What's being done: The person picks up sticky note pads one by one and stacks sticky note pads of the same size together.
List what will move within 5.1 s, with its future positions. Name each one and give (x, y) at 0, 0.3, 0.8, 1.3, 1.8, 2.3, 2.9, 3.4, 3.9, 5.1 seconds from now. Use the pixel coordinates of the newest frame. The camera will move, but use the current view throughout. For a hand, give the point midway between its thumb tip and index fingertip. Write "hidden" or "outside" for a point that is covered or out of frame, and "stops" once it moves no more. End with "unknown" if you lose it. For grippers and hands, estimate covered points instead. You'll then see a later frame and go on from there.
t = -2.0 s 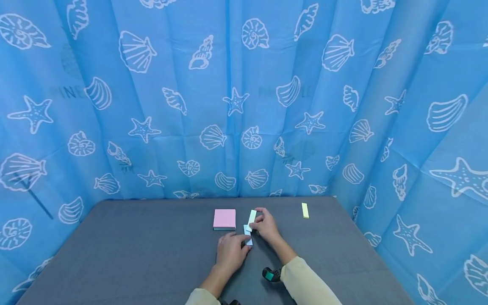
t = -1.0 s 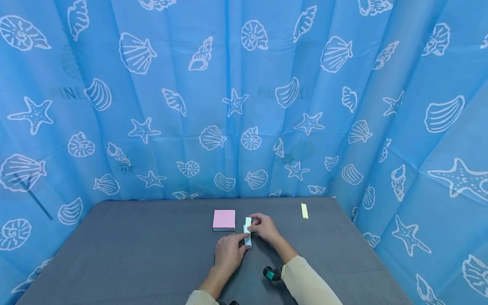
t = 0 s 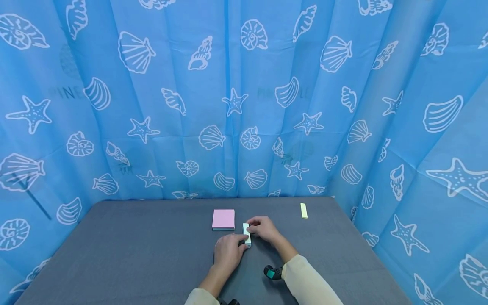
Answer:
narrow yellow sticky note pad: (303, 210) (303, 210) (303, 210) (303, 210) (303, 210) (303, 210) (303, 210) (304, 210) (304, 209) (294, 223)
right hand: (251, 228) (251, 228) (251, 226) (257, 224) (275, 222) (293, 220) (304, 219) (309, 219) (308, 218) (303, 232)

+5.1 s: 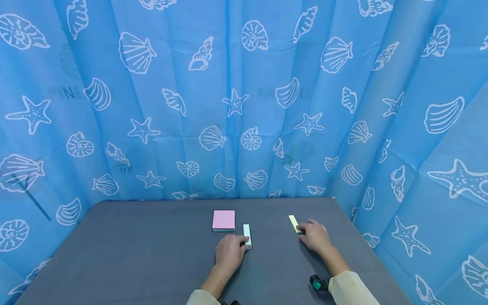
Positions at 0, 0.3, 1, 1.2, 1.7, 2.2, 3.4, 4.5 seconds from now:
narrow yellow sticky note pad: (294, 224) (293, 227) (289, 230) (287, 230) (282, 229) stops
right hand: (303, 233) (301, 235) (297, 238) (294, 239) (287, 233) (285, 235) (285, 236) (286, 227)

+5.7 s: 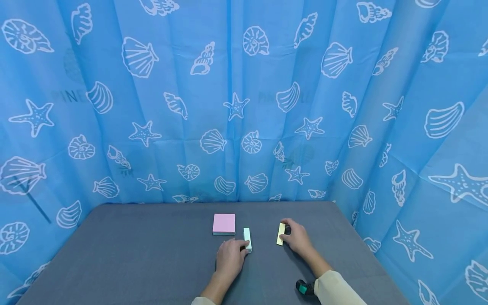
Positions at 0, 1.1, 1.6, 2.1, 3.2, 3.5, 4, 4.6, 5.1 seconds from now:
narrow yellow sticky note pad: (281, 234) (258, 234) (253, 231) (251, 230) (248, 237) stops
right hand: (286, 229) (264, 227) (260, 223) (258, 222) (253, 230) (253, 231) (252, 230) (261, 246) (256, 251)

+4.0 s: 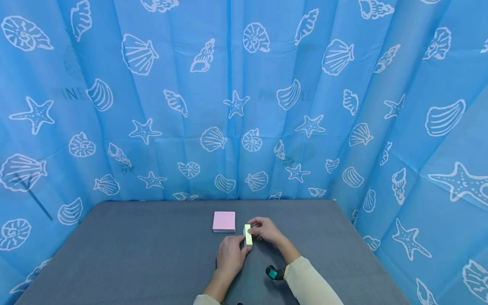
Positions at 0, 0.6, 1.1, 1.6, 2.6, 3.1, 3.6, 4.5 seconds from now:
left hand: (253, 243) (251, 250) stops
right hand: (252, 228) (260, 244) (256, 249) stops

